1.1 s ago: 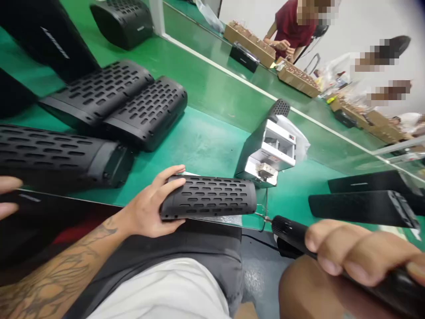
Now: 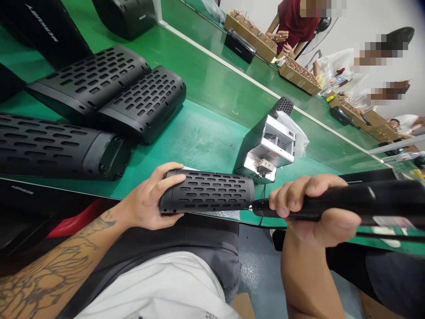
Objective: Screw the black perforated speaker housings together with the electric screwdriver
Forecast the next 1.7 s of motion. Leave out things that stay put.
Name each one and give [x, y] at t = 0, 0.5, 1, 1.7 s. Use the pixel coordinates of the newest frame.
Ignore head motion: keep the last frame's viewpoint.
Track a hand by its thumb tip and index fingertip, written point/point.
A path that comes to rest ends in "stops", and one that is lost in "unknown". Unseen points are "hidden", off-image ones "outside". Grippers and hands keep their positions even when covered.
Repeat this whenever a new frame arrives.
black electric screwdriver: [339, 204] [315, 196] [299, 190] [339, 168]
black perforated speaker housing: [207, 192] [224, 198] [207, 193] [205, 192]
left hand: [179, 206]/[185, 177] [185, 221]/[192, 182] [176, 211]/[183, 179] [179, 205]/[181, 174]

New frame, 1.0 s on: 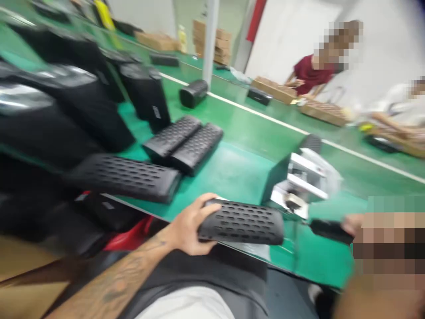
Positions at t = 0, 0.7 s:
black electric screwdriver: [335, 232] [379, 213]
right hand: [330, 173]/[310, 162] [379, 203]/[359, 200]

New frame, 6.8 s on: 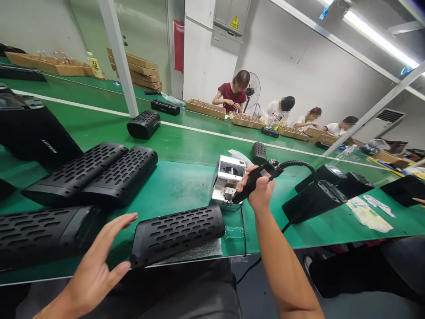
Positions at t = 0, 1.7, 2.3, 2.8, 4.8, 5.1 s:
black electric screwdriver: [256, 181] [348, 311] [291, 269] [200, 255] [242, 176] [244, 180]
black perforated speaker housing: [178, 235] [178, 235] [178, 235] [178, 235] [169, 250] [173, 236]
left hand: [123, 258]/[128, 221] [236, 301]/outside [221, 285]/[226, 301] [149, 276]/[143, 229] [195, 299]/[209, 270] [202, 260]/[206, 215]
right hand: [265, 176]/[247, 173] outside/[340, 295] outside/[280, 258] [214, 265]/[207, 244] [248, 174]/[241, 174] [251, 177]/[241, 175]

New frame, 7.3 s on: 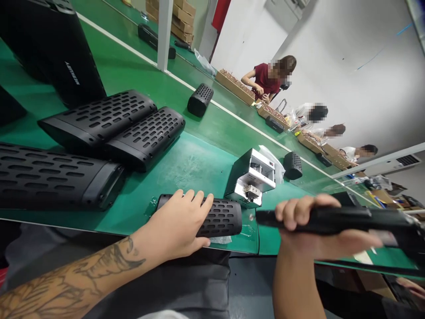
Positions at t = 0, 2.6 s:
black electric screwdriver: [325, 221] [309, 191]
left hand: [206, 239]/[210, 200] [171, 240]/[179, 197]
right hand: [373, 243]/[305, 202] [359, 198]/[312, 182]

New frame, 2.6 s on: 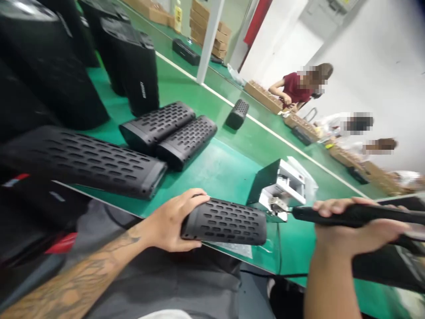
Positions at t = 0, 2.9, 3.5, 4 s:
black electric screwdriver: [355, 215] [341, 220] [317, 215] [356, 221]
black perforated speaker housing: [224, 222] [258, 140] [280, 148] [280, 148]
black perforated speaker housing: [237, 113] [237, 113] [237, 113] [273, 101]
left hand: [198, 238]/[210, 198] [247, 145]/[229, 125] [260, 130]/[251, 114] [266, 107]/[248, 97]
right hand: outside/[358, 206] [367, 238]/[337, 230] [341, 229]/[304, 226] [388, 227]/[345, 208]

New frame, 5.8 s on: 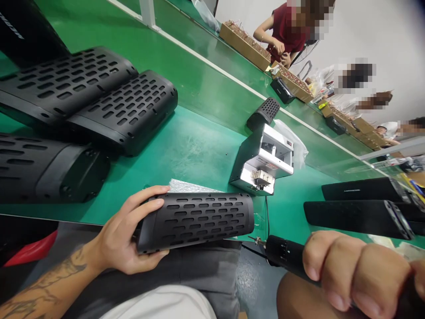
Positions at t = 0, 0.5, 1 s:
left hand: [163, 238]/[164, 203] [165, 236]/[165, 198] [214, 298]/[223, 260]

